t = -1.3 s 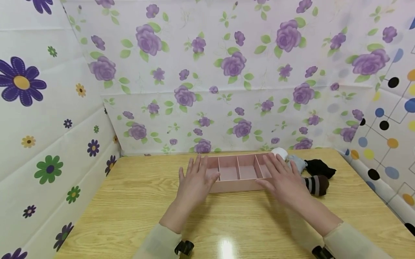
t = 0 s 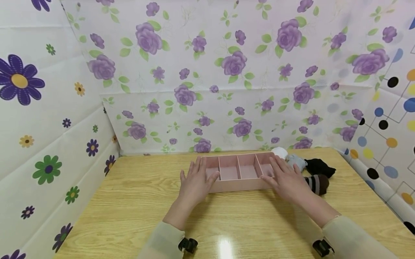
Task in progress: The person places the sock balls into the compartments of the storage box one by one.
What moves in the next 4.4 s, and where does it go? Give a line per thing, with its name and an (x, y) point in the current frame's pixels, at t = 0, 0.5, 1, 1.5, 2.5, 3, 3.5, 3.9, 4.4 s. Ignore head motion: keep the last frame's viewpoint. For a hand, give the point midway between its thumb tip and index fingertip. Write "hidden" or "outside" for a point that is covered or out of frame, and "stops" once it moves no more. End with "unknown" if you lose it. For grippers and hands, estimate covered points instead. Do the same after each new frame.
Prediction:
pink four-compartment storage box: (239, 172) (239, 172) (233, 173) (229, 173) stops
right hand: (262, 166) (260, 167) (257, 169) (254, 170) (261, 164) (273, 152) stops

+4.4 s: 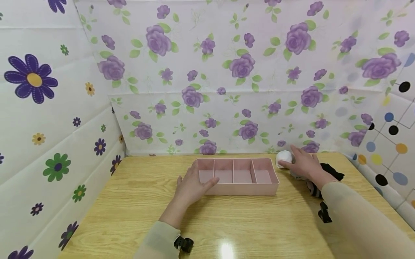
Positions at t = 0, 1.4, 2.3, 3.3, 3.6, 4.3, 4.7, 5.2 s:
white sock ball: (285, 158) (284, 158) (282, 153) (276, 160) (273, 163) (265, 170) (264, 173) (263, 176)
right hand: (281, 152) (278, 157) (276, 153) (268, 158) (265, 162) (256, 168) (257, 167) (266, 162)

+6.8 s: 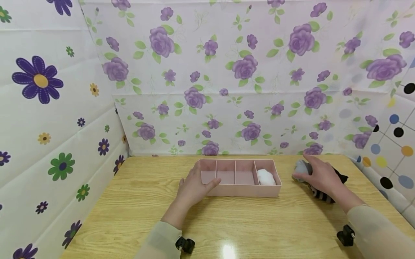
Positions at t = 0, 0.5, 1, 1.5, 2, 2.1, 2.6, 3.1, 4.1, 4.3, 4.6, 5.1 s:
light gray sock ball: (302, 169) (302, 170) (301, 171) (301, 170) (302, 167) (301, 166) (295, 162) (283, 158) (252, 164) (249, 165) (248, 168) (246, 170)
right hand: (293, 163) (293, 166) (293, 169) (293, 169) (293, 165) (293, 164) (286, 159) (275, 156) (246, 162) (242, 164) (240, 167) (239, 168)

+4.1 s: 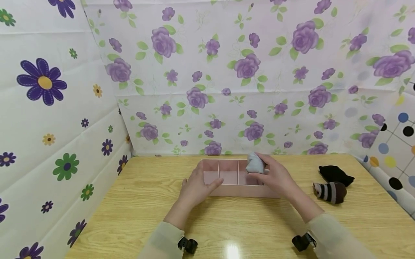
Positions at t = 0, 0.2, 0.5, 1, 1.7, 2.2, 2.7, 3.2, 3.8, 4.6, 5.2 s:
light gray sock ball: (255, 164) (252, 165) (251, 168) (249, 170) (248, 178) stops
brown striped sock ball: (330, 192) (330, 192) (330, 192) (330, 192) (330, 192) (330, 192) (330, 192) (330, 192) (330, 192) (330, 192) (339, 196)
right hand: (249, 162) (245, 164) (243, 167) (242, 168) (245, 166) (252, 164) (268, 165) (289, 170) (312, 170) (320, 178) (319, 184)

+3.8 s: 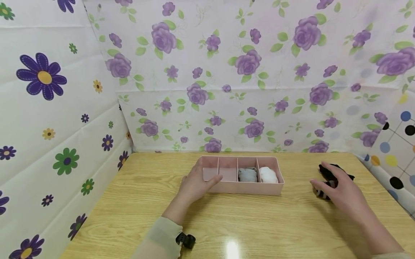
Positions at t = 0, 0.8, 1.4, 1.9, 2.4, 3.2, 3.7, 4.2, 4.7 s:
brown striped sock ball: (325, 189) (325, 189) (330, 191) (329, 191) (328, 191) (323, 187) (310, 174) (288, 161) (262, 160)
right hand: (311, 168) (320, 176) (318, 182) (316, 183) (317, 185) (312, 182) (299, 169) (280, 158) (256, 158)

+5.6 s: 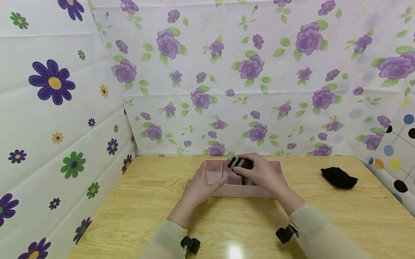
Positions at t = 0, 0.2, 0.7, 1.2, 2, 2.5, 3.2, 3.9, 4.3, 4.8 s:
brown striped sock ball: (241, 164) (237, 166) (234, 169) (234, 169) (233, 170) (230, 177) stops
right hand: (232, 162) (230, 162) (230, 162) (231, 163) (229, 165) (232, 164) (259, 164) (290, 161) (308, 157) (324, 158)

